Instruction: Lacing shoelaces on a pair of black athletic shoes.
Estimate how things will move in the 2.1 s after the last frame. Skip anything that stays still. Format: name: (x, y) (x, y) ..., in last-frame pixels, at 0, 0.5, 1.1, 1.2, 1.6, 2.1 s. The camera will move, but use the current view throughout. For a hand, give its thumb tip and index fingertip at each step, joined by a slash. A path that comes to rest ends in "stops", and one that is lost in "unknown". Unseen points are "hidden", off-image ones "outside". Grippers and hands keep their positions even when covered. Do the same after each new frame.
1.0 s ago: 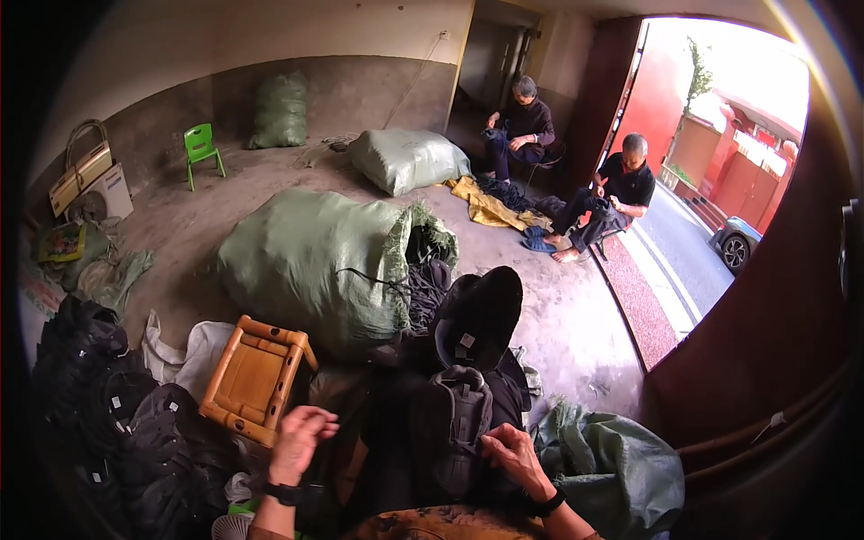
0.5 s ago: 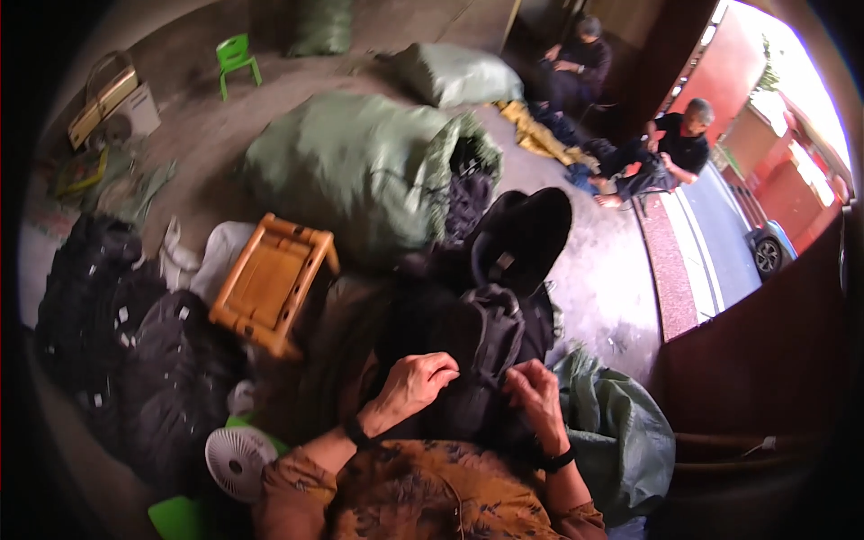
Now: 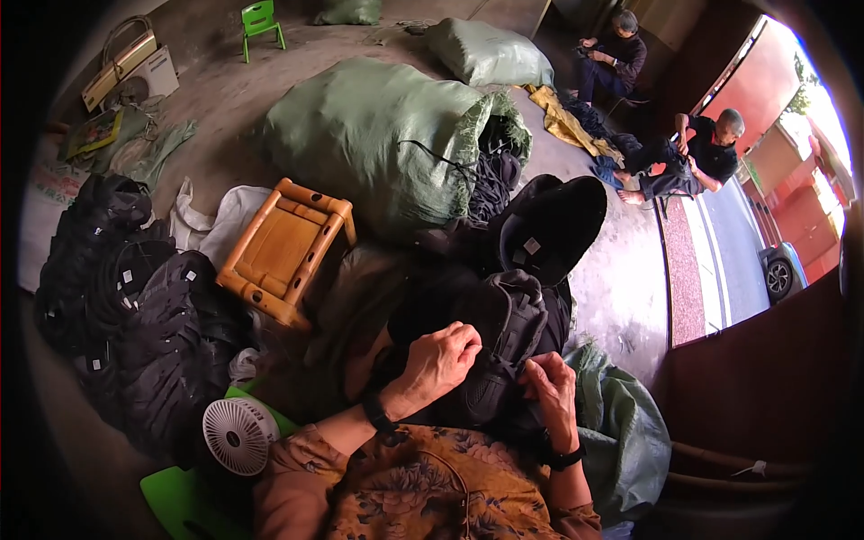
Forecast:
black shoelace: hidden hidden (526, 309) (525, 309) (528, 357) (694, 322)
left hand: (474, 343)/(471, 344) (488, 351)/(488, 352) (454, 345)/(468, 345) (462, 352)/(466, 348) (500, 376)/(490, 343) (491, 373)/(481, 340)
right hand: (529, 361)/(528, 368) (524, 362)/(526, 363) (513, 362)/(514, 354) (506, 360)/(512, 353) (570, 270)/(557, 283) (813, 309)/(808, 307)

